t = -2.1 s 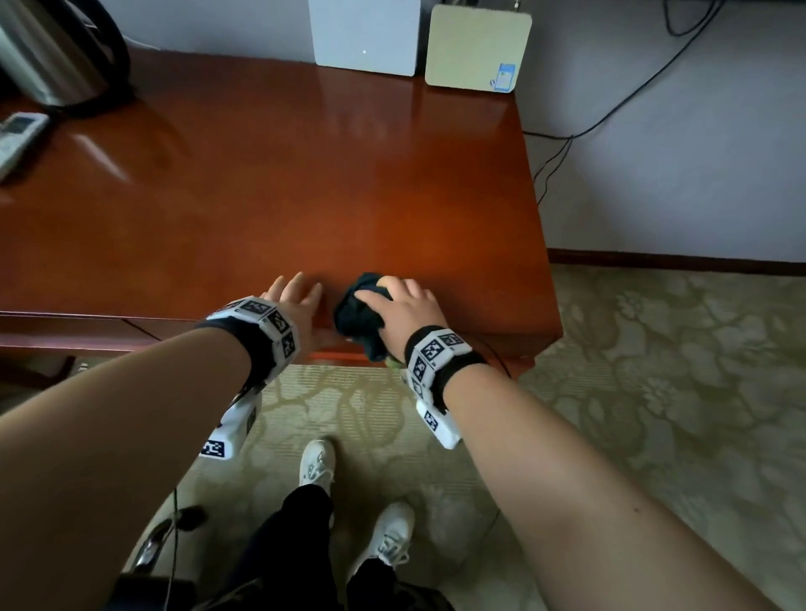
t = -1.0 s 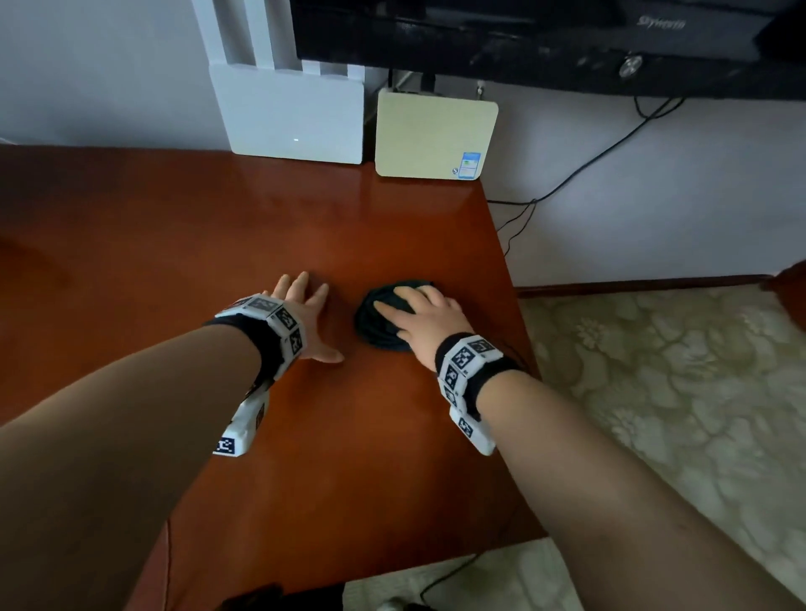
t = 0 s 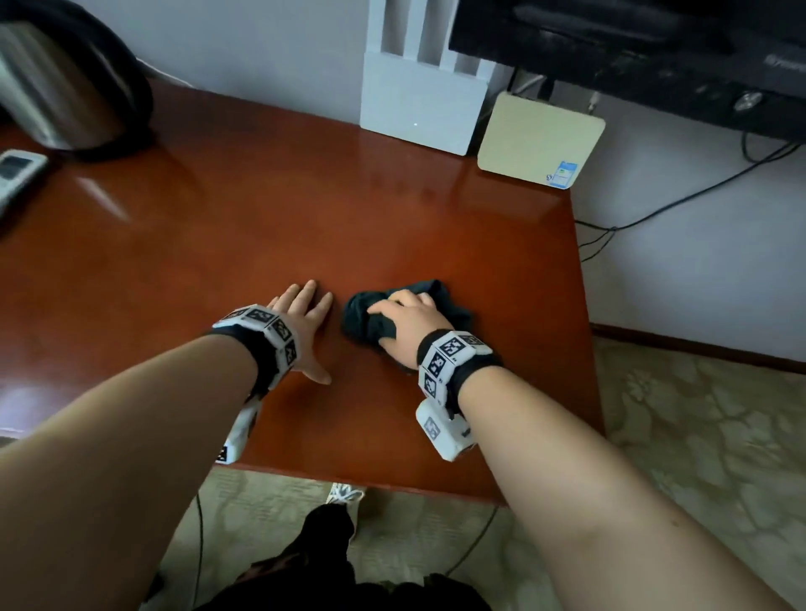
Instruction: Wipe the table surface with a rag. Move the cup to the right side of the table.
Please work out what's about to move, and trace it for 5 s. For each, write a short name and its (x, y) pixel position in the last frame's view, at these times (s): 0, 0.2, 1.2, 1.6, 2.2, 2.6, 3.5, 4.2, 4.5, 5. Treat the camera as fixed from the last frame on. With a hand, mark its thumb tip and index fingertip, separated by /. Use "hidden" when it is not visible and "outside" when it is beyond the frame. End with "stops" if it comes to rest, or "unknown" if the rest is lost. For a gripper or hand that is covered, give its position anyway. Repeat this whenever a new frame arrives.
dark green rag: (384, 315) (398, 383) (71, 263) outside outside outside outside stops
white cup: hidden hidden outside outside outside outside outside outside outside (175, 269)
left hand: (329, 383)/(329, 291) (323, 421)/(333, 329) outside outside outside outside outside outside outside outside/(49, 167)
right hand: (383, 335)/(369, 309) (399, 391)/(380, 375) outside outside outside outside outside outside outside (66, 290)/(163, 186)

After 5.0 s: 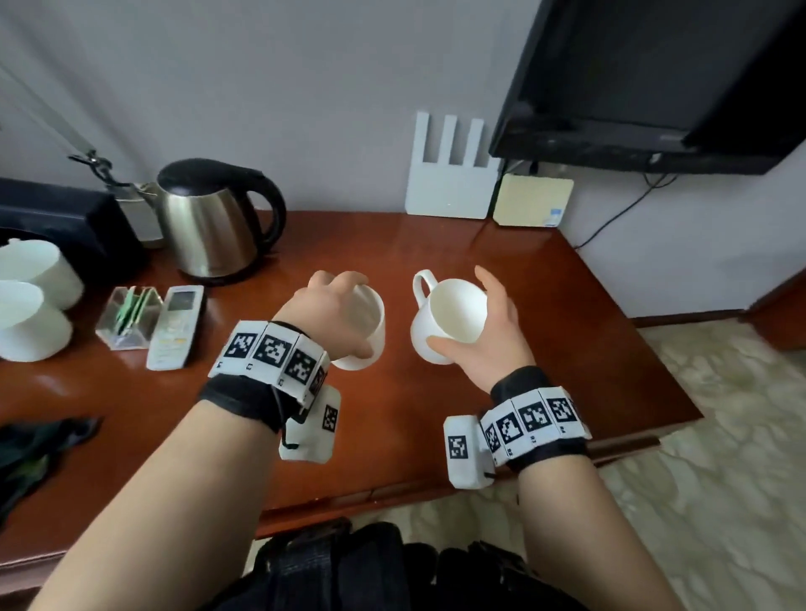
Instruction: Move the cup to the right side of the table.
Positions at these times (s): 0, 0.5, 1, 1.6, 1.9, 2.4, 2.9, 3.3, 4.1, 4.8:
white cup: (360, 328) (450, 267) (515, 245) (539, 232) (540, 231) (539, 227) (536, 228) stops
white cup: (450, 320) (536, 259) (586, 231) (564, 227) stops
left hand: (366, 346)/(364, 275) (461, 279)/(454, 224) (537, 248)/(515, 214) (565, 229)/(534, 209) (561, 236)/(538, 203) (556, 237)/(538, 199) (528, 216)/(512, 165) (326, 293)/(310, 222) outside outside
right hand: (431, 341)/(478, 265) (526, 272)/(561, 217) (587, 239)/(599, 196) (569, 234)/(570, 199) (570, 236)/(569, 201) (571, 232)/(572, 200) (539, 209)/(537, 165) (358, 266)/(337, 214) (100, 312)/(79, 260) outside

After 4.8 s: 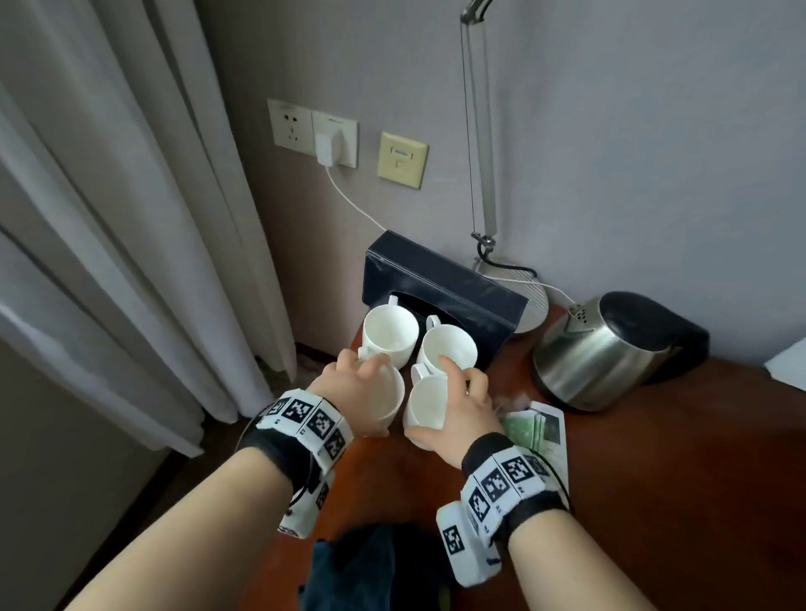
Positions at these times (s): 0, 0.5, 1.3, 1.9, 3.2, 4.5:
white cup: (383, 393) (383, 396) (658, 544) outside outside outside
white cup: (429, 406) (428, 407) (777, 566) outside outside hidden
left hand: (390, 427)/(384, 350) (380, 423)/(381, 358) (672, 580)/(663, 467) outside outside outside
right hand: (407, 428)/(438, 355) (411, 428)/(444, 357) (773, 610)/outside outside outside outside

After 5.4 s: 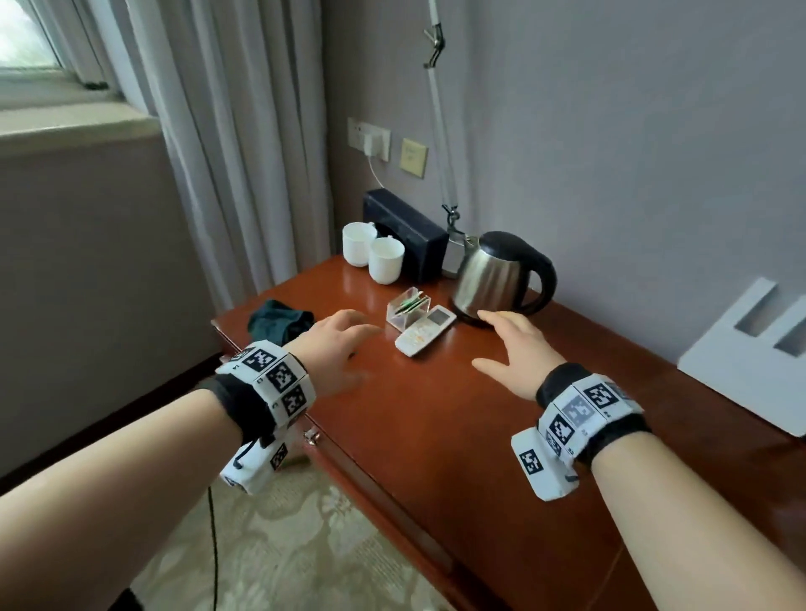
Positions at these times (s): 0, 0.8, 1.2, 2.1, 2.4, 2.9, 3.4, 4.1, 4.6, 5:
white cup: (359, 243) (359, 243) (359, 243) (359, 232) (375, 227) (517, 316) (656, 418) outside outside outside
white cup: (385, 259) (385, 259) (385, 259) (386, 258) (419, 254) (577, 370) (729, 490) outside outside outside
left hand: (374, 373)/(382, 321) (357, 273)/(358, 241) (354, 244)/(361, 216) (350, 236)/(371, 213) (370, 233)/(394, 203) (511, 335)/(546, 282) (656, 443)/(703, 394) outside outside outside
right hand: (473, 357)/(477, 309) (417, 271)/(425, 242) (392, 256)/(405, 232) (363, 248)/(397, 217) (391, 245)/(430, 205) (547, 363)/(604, 310) (715, 486)/(773, 439) outside outside outside

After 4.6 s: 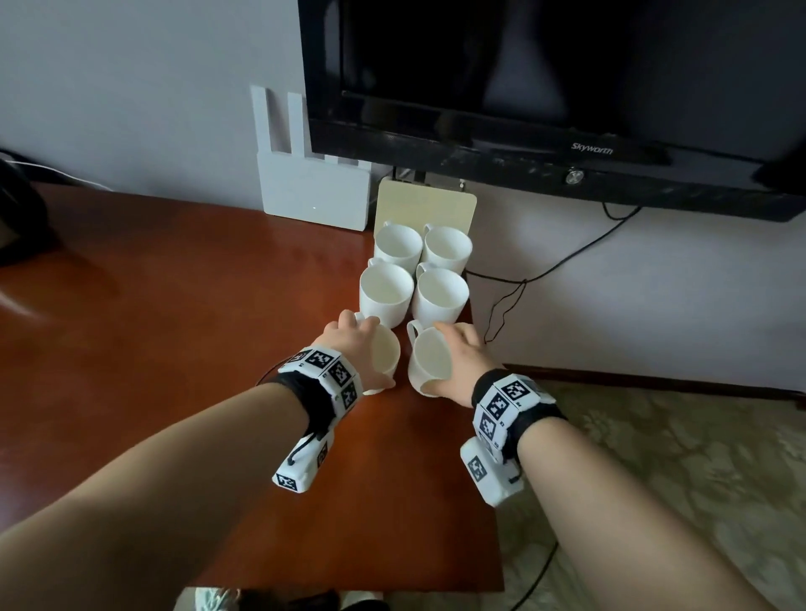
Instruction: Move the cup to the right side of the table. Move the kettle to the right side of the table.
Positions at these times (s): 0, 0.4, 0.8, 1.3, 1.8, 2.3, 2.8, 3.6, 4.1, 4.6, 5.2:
white cup: (431, 360) (438, 356) (437, 354) (455, 352) stops
steel kettle with black handle: (18, 208) (18, 208) (18, 208) (18, 208) (18, 208) (18, 208) (18, 208) (0, 205) (33, 189) (202, 230) (293, 220)
left hand: (395, 381)/(375, 321) (385, 382)/(373, 318) (394, 376)/(376, 317) (207, 347)/(191, 268) outside outside outside outside outside (118, 218)/(127, 150) (252, 211)/(251, 163)
right hand: (422, 388)/(434, 326) (436, 381)/(450, 321) (432, 378)/(447, 320) (247, 324)/(267, 242) outside outside outside outside outside/(10, 115) (207, 196)/(219, 172) (323, 195)/(330, 172)

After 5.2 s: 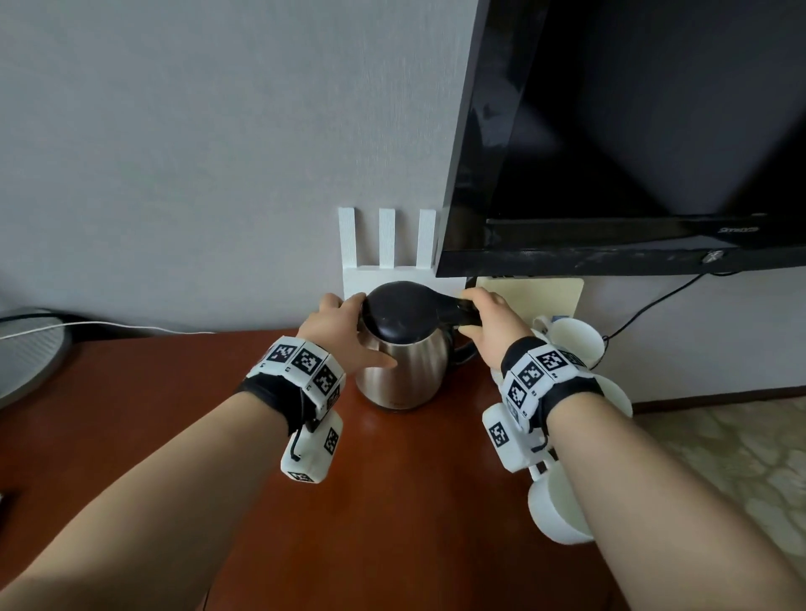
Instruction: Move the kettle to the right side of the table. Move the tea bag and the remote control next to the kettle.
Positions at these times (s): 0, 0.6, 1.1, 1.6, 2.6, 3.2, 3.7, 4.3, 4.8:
clear holder of green tea bags: hidden hidden hidden hidden outside outside (68, 593) (370, 524) (413, 479)
white remote control: outside outside outside outside outside outside (233, 523) (461, 489) (474, 448)
left hand: (395, 363)/(370, 300) (415, 350)/(383, 298) (357, 377)/(327, 294) outside outside outside outside/(91, 493) (381, 558)/(364, 459) (413, 519)/(402, 431)
right hand: (464, 326)/(460, 295) (472, 320)/(471, 291) (415, 373)/(421, 306) (82, 484)/(101, 399) outside outside/(5, 585) outside/(259, 548) (477, 552)/(498, 491) (477, 501)/(491, 466)

